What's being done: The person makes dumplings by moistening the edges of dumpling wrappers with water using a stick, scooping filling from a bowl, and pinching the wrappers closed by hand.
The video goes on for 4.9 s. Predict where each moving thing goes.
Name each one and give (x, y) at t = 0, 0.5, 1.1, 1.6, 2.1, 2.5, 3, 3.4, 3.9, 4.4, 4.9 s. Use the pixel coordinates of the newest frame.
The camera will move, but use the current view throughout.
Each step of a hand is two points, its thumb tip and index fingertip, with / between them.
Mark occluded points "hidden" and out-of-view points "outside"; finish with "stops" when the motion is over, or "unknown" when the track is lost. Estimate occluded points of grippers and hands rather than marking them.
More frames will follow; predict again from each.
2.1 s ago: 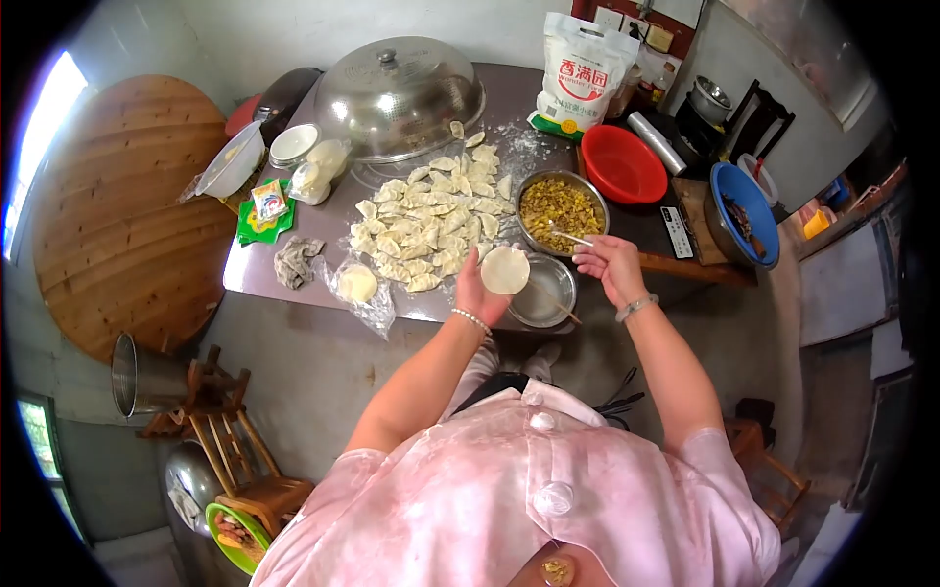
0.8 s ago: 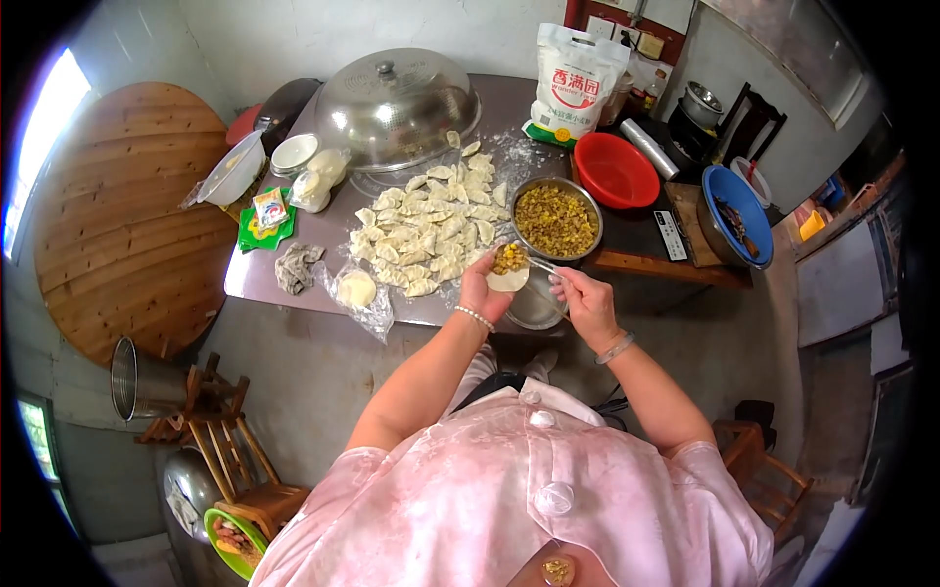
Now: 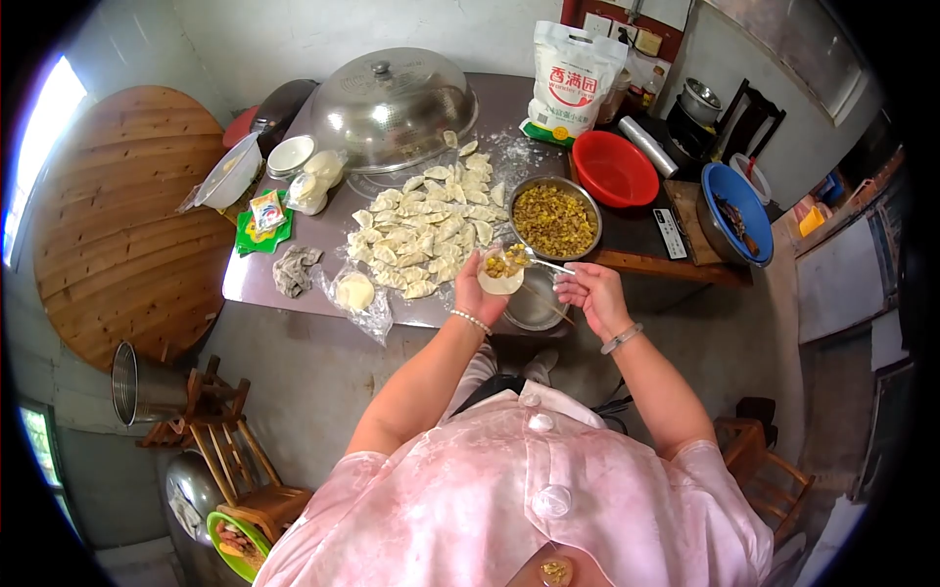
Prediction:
round dumpling wrapper: (501, 271) (498, 273) (518, 281) (524, 285) (531, 290) (532, 291) (540, 289) (543, 295) (548, 295) (546, 300) (544, 303)
metal spoon: (540, 263) (571, 250) stops
left hand: (474, 251)/(501, 243) (469, 253)/(501, 246) (490, 253)/(529, 253) (506, 260)/(537, 256) (522, 274)/(541, 263) (523, 274)/(546, 266) (540, 292)/(549, 271) (549, 296)/(550, 282) (541, 294)/(544, 283) (548, 296)/(548, 289) (551, 299)/(549, 296)
right hand: (578, 267)/(568, 265) (580, 259)/(581, 256) (555, 305)/(543, 298) (547, 309)/(548, 302) (550, 288)/(554, 283) (551, 282)/(556, 279) (559, 284)/(564, 277) (565, 288)/(567, 278) (559, 303)/(570, 275) (560, 300)/(563, 295) (559, 299)/(561, 298)

